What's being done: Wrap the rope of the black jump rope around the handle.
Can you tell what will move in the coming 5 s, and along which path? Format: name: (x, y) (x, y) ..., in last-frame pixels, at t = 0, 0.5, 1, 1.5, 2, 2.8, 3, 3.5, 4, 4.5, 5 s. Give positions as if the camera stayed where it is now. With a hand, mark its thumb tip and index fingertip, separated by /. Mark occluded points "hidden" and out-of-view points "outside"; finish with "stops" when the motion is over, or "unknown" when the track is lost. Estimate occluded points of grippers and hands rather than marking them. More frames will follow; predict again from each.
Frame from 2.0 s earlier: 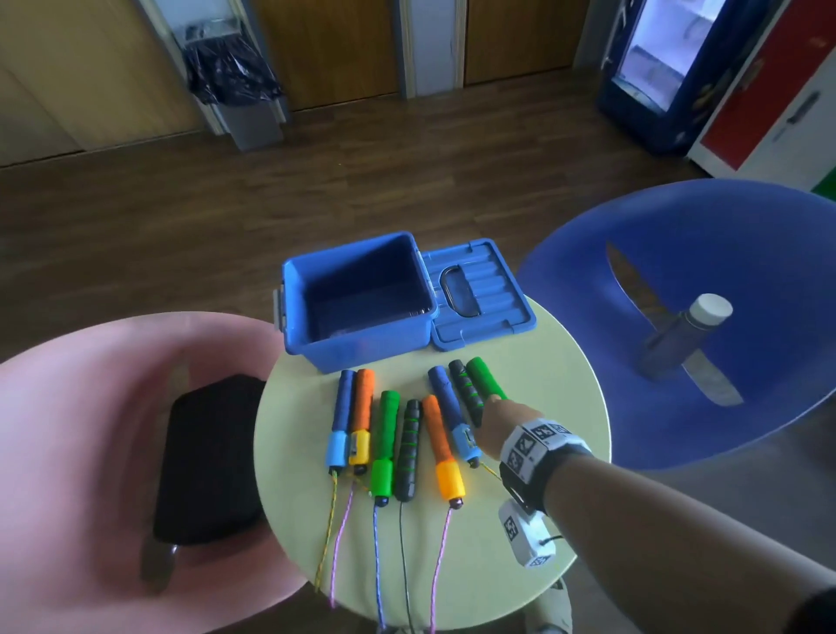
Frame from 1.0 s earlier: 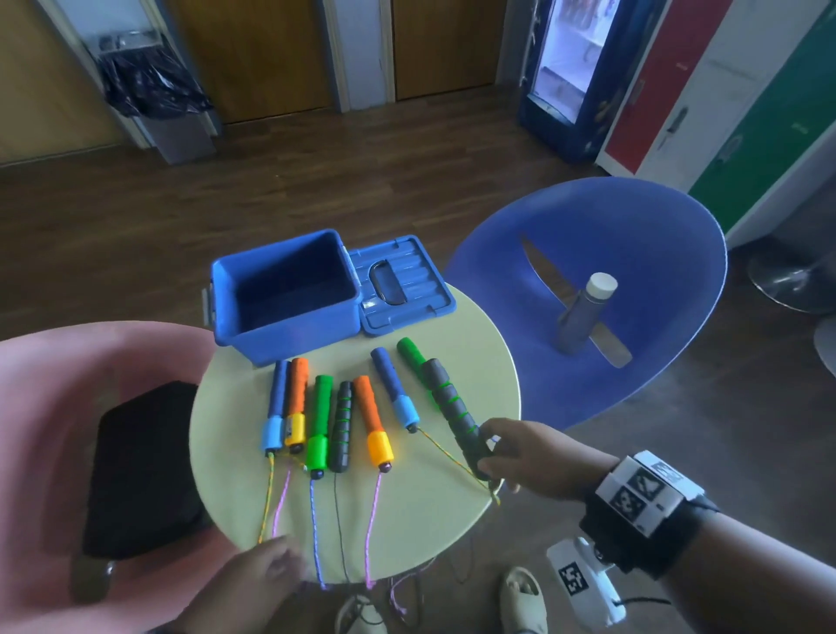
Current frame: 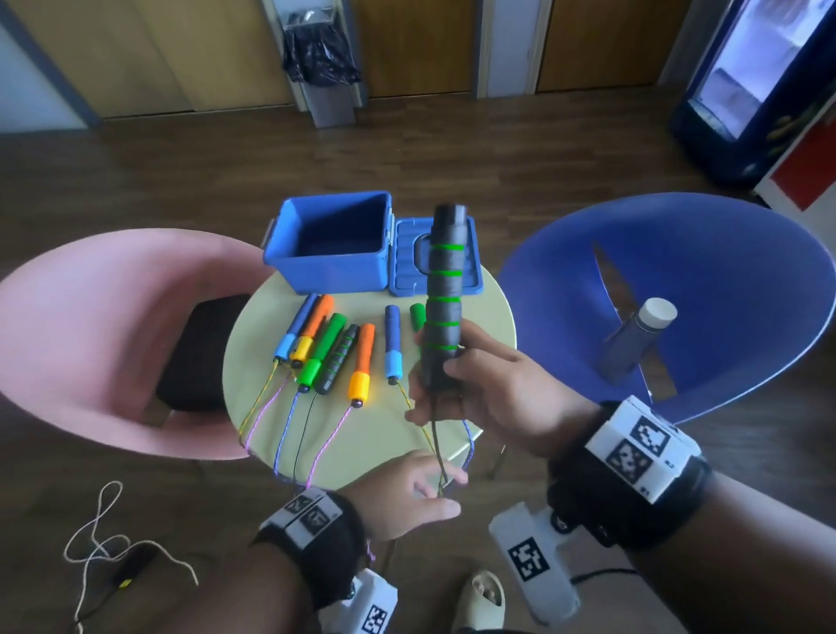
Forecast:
black jump rope with green-ringed handles: (444, 303) (632, 237) (409, 416) (406, 415) (464, 455) (445, 495) (420, 500) (396, 505) (312, 511) (331, 481) (496, 265)
left hand: (458, 509)/(469, 481) (349, 533)/(346, 552) (407, 432)/(400, 446) (418, 448)/(411, 459) (402, 512)/(390, 527) (389, 524)/(398, 519) (382, 519)/(397, 509) (377, 517)/(370, 503) (325, 520)/(286, 530) (332, 460)/(302, 486) (372, 512)/(365, 539)
right hand: (447, 371)/(414, 352) (577, 329)/(593, 321) (433, 463)/(428, 451) (449, 457)/(414, 453) (509, 490)/(474, 489) (470, 506)/(466, 509) (440, 503)/(432, 507) (415, 513)/(404, 490) (449, 523)/(445, 507) (347, 516)/(342, 490) (412, 303)/(425, 296)

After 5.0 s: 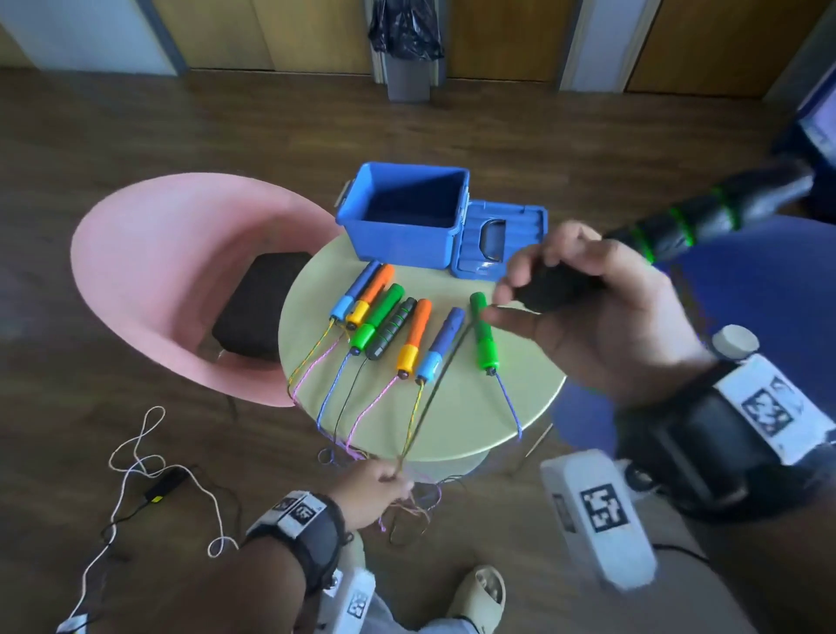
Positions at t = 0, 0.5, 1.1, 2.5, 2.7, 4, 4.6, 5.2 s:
black jump rope with green-ringed handles: (653, 238) (485, 399) (584, 257) (633, 244) (651, 238) (481, 355) (526, 351) (540, 326)
blue jump rope handle with yellow cord: (440, 345) (440, 345) (440, 345) (440, 345) (440, 345) hidden (441, 387) (428, 351)
left hand: (412, 480)/(402, 504) (456, 384)/(445, 402) (437, 460)/(431, 470) (427, 456)/(427, 449) (412, 428)/(412, 448) (404, 415)/(408, 427) (426, 440)/(434, 449) (395, 395)/(402, 410)
right hand: (550, 265)/(550, 264) (475, 455)/(437, 417) (514, 330)/(522, 320) (559, 284)/(574, 306) (542, 289)/(568, 296) (445, 394)/(454, 393) (476, 381)/(487, 387) (499, 339)/(504, 345)

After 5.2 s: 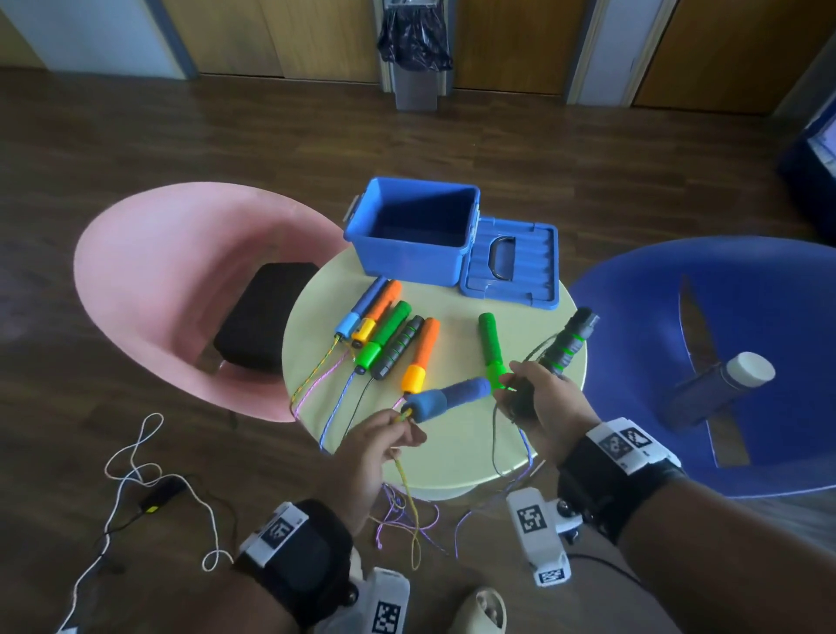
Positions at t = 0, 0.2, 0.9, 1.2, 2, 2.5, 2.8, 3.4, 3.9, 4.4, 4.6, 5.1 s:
black jump rope with green-ringed handles: (555, 357) (550, 356) (566, 398) (587, 402) (667, 309) (441, 422) (446, 391) (544, 328) (486, 392) (438, 426) (463, 399) (537, 393)
blue jump rope handle with yellow cord: (447, 397) (401, 371) (464, 384) (458, 390) stops
left hand: (404, 429)/(412, 445) (395, 409)/(401, 431) (433, 417)/(420, 431) (420, 427)/(414, 437) (429, 543)/(414, 556) (392, 409)/(393, 442) (366, 377)/(381, 423) (409, 517)/(403, 534) (367, 439)/(373, 458) (367, 383)/(379, 402) (377, 375)/(387, 391) (386, 508)/(389, 513)
right hand: (512, 369)/(518, 375) (511, 378)/(523, 384) (537, 444)/(556, 448) (550, 452)/(571, 455) (593, 313)/(590, 293) (426, 477)/(430, 452) (418, 443)/(449, 442) (498, 375)/(502, 381) (456, 435)/(482, 436) (425, 470)/(427, 452) (441, 439)/(465, 441) (500, 426)/(514, 435)

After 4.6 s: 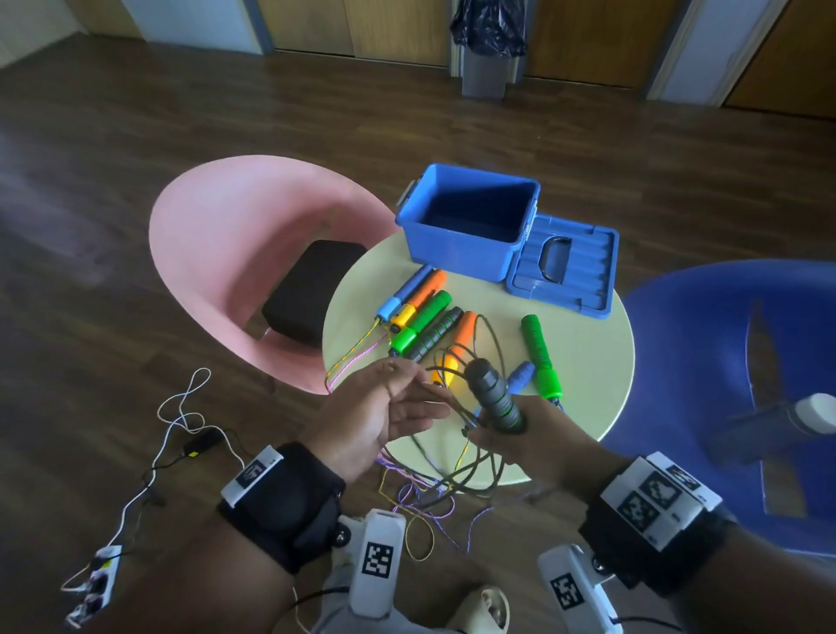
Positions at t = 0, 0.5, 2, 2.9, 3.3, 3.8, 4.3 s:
black jump rope with green-ringed handles: (496, 399) (576, 404) (580, 379) (502, 507) (468, 490) (440, 480) (433, 492)
left hand: (414, 363)/(422, 380) (405, 493)/(407, 498) (475, 500)/(476, 506) (430, 463)/(454, 464) (434, 473)/(455, 458) (434, 464)/(431, 450) (423, 462)/(426, 450)
right hand: (469, 435)/(494, 442) (532, 432)/(546, 443) (529, 394)/(539, 397) (537, 514)/(523, 520) (487, 509)/(490, 518) (431, 518)/(447, 512) (463, 518)/(460, 496)

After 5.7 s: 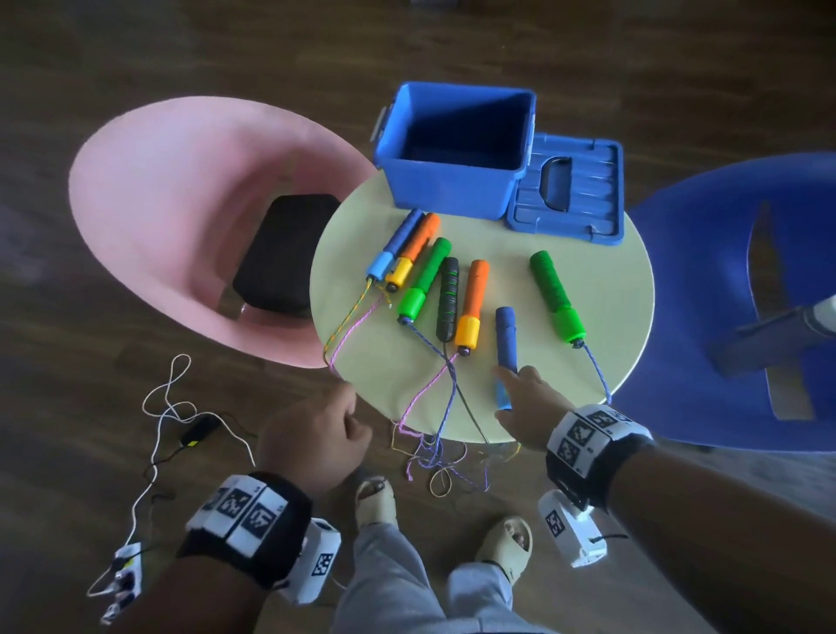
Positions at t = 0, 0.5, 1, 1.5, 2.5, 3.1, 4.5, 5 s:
black jump rope with green-ringed handles: hidden (337, 411) (436, 322) (655, 165) (491, 209) (363, 338) (623, 33) outside
blue jump rope handle with yellow cord: (507, 356) (565, 465) stops
left hand: (349, 428)/(336, 419) (328, 387)/(320, 370) (434, 350)/(412, 291) (351, 397)/(343, 437) (265, 413)/(283, 464) (320, 339)/(342, 367) (360, 429)/(363, 420) (409, 387)/(395, 385)
right hand: (502, 409)/(495, 372) (472, 401)/(470, 355) (409, 382)/(407, 368) (563, 257)/(572, 277) (455, 298)/(447, 306) (362, 416)/(366, 408) (503, 129)/(526, 134) outside

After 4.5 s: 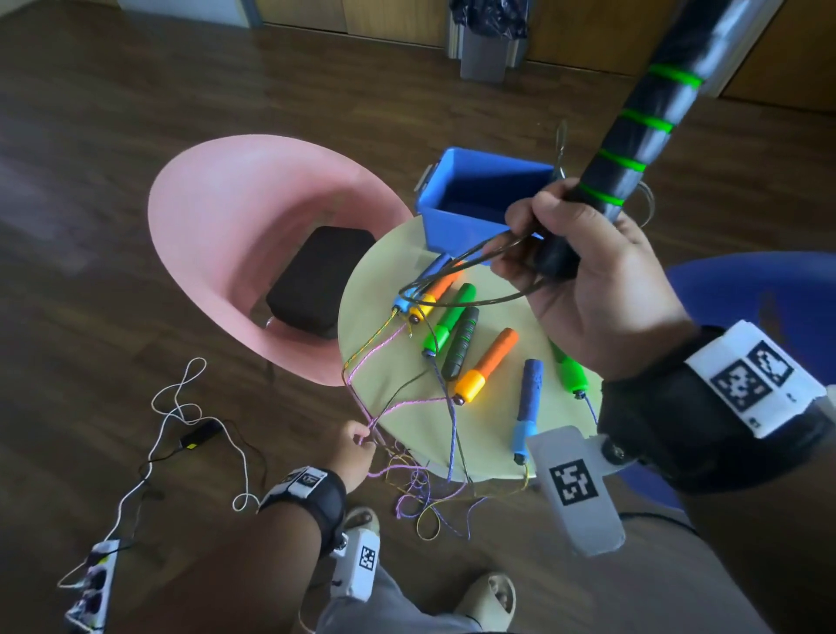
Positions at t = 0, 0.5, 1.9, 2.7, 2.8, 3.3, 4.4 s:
black jump rope with green-ringed handles: (622, 154) (728, 99) (616, 189) (444, 327) (449, 326) (521, 296) (635, 273)
left hand: (367, 444)/(371, 436) (419, 410)/(405, 407) (418, 444)/(419, 464) (430, 342)/(432, 367) (432, 336)/(433, 360) (426, 442)/(431, 417) (446, 429)/(425, 450)
right hand: (533, 203)/(550, 209) (638, 114)/(650, 144) (530, 234)/(550, 238) (441, 385)/(451, 382) (438, 394)/(452, 397) (501, 365)/(508, 359) (581, 330)/(591, 329)

